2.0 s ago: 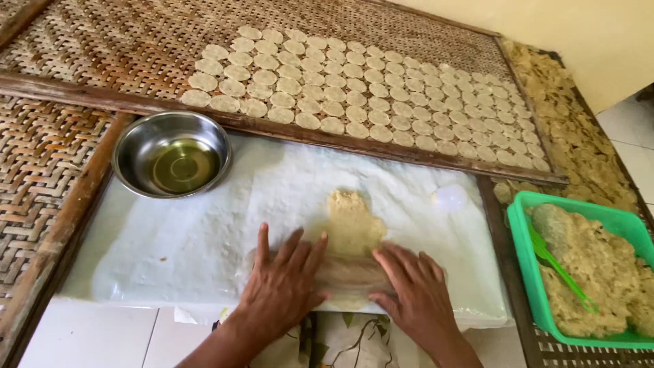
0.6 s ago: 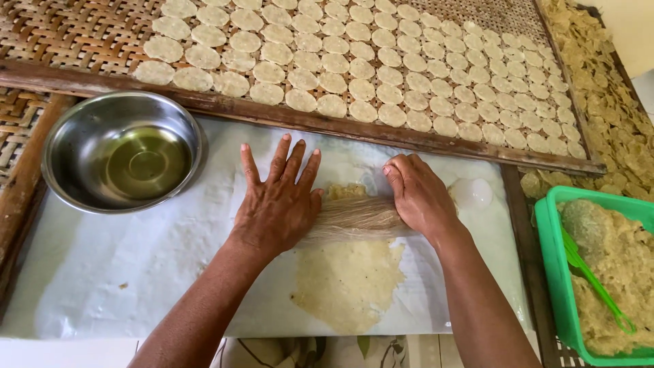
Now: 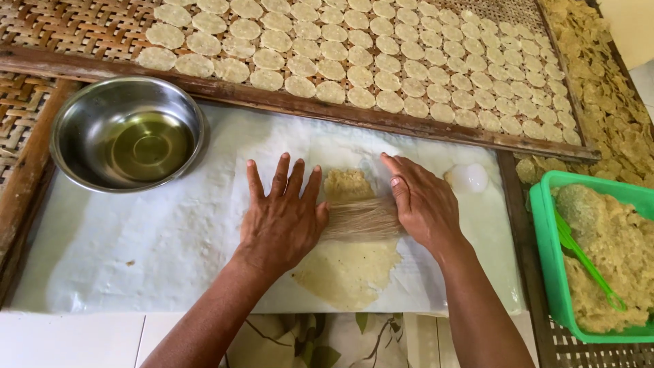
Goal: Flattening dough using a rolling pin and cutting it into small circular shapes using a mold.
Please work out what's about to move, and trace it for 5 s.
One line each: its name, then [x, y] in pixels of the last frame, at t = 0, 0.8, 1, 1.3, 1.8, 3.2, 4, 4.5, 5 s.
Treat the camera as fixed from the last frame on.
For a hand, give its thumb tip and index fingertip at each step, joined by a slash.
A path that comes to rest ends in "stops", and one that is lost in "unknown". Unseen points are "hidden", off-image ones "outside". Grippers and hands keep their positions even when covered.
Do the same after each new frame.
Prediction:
plastic-wrapped wooden rolling pin: [353, 220] [350, 251] [351, 264] [357, 293] [360, 277] [347, 326] [353, 216] [351, 221] [344, 285]
left hand: [323, 207]/[313, 168] [329, 264]/[316, 215] [328, 285]/[317, 230] [319, 331]/[321, 275] [305, 284]/[325, 231] [287, 345]/[305, 290] [325, 182]/[320, 132] [320, 191]/[316, 144] [306, 312]/[301, 257]
right hand: [397, 179]/[387, 156] [412, 234]/[410, 201] [415, 257]/[423, 218] [404, 307]/[428, 267] [417, 306]/[416, 257] [397, 344]/[399, 300] [396, 186]/[391, 156] [391, 196]/[383, 167] [403, 300]/[393, 255]

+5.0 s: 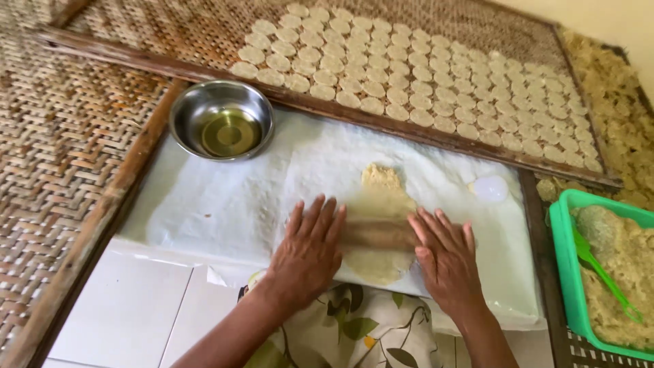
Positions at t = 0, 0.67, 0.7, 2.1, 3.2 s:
plastic-wrapped wooden rolling pin: [372, 233] [367, 251] [367, 253] [381, 301] hidden
left hand: [341, 252]/[339, 208] [339, 241]/[324, 208] [339, 243]/[324, 209] [348, 263]/[341, 218] [421, 301]/[434, 289]
right hand: [419, 246]/[412, 215] [412, 227]/[401, 205] [412, 227]/[401, 206] [401, 308]/[407, 260] [475, 193]/[478, 161]

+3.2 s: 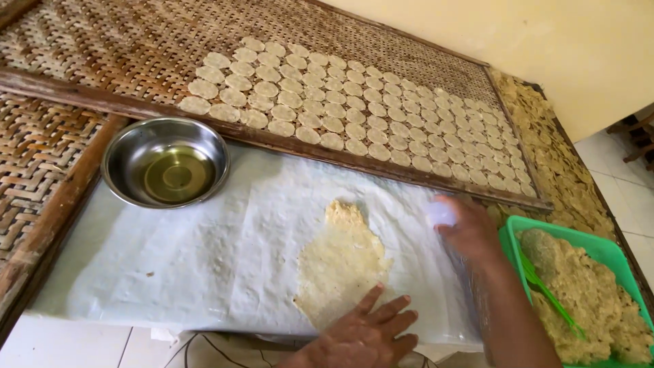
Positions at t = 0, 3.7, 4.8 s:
small round translucent plastic mold: [441, 214] [392, 230] [364, 251]
right hand: [437, 229]/[439, 198] [390, 239]/[388, 207] [360, 263]/[352, 232]

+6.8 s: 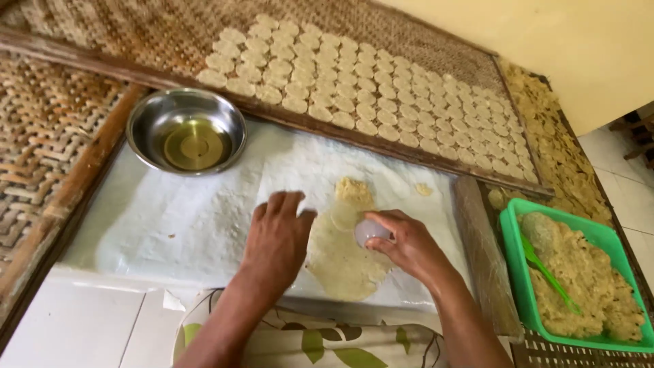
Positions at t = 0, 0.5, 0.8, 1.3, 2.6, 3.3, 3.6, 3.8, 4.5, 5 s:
small round translucent plastic mold: [371, 233] [421, 217] [424, 223] [367, 236] hidden hidden [385, 234] [388, 235] [381, 242] [375, 248]
left hand: [301, 232]/[313, 215] [256, 260]/[280, 240] [262, 268]/[280, 248] [257, 264]/[276, 244] [365, 240]/[385, 218] [361, 244]/[384, 218] [364, 243]/[386, 217] [367, 241]/[389, 218] [369, 243]/[388, 215] [263, 227]/[284, 200]
right hand: [365, 244]/[363, 213] [421, 229]/[427, 199] [424, 234]/[431, 204] [365, 244]/[362, 213] [423, 233]/[423, 213] [392, 238]/[395, 232] [403, 236]/[398, 226] [405, 235]/[399, 224] [418, 239]/[408, 224] [378, 254]/[371, 230]

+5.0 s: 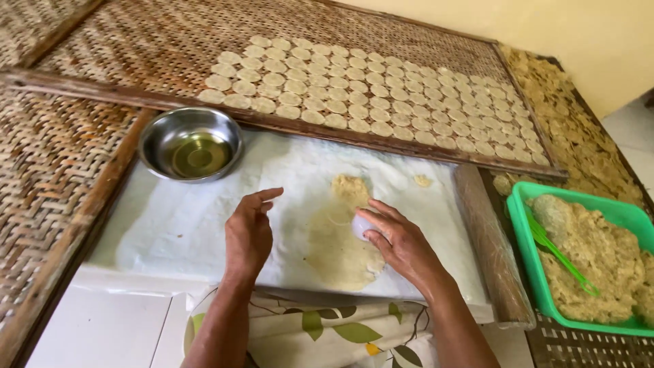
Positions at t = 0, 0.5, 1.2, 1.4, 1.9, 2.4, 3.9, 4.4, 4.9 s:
small round translucent plastic mold: [365, 226] [365, 224] [312, 229] [311, 229] [316, 230] [322, 232] [347, 240] [348, 247] [398, 229]
left hand: [260, 215]/[277, 190] [263, 249]/[282, 237] [295, 293]/[299, 273] [294, 292]/[299, 270] [292, 293]/[302, 270] [290, 298]/[303, 275] [289, 290]/[302, 270] stops
right hand: [368, 232]/[360, 210] [362, 235]/[360, 204] [314, 240]/[306, 212] [313, 239]/[305, 213] [320, 242]/[308, 215] [326, 240]/[320, 211] [349, 253]/[340, 225] [348, 257]/[342, 226] [399, 239]/[403, 208]

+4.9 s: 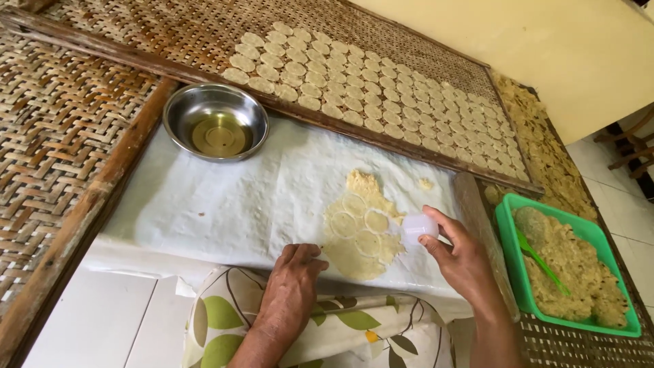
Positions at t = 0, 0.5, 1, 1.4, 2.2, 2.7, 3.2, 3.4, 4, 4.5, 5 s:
small round translucent plastic mold: [419, 229] [352, 255] [345, 253] [348, 253] [403, 225] [440, 243] [421, 234] [434, 241] [440, 244] stops
small scrap of dough: hidden hidden hidden hidden hidden hidden hidden hidden [372, 269] [372, 272] [362, 290]
right hand: [420, 239]/[425, 210] [354, 269]/[348, 235] [349, 266]/[340, 234] [350, 266]/[341, 233] [403, 240]/[408, 209] [440, 252]/[447, 225] [421, 246]/[425, 218] [431, 248]/[434, 221] [378, 278]/[378, 258] [376, 281]/[378, 267] [369, 300]/[373, 285]

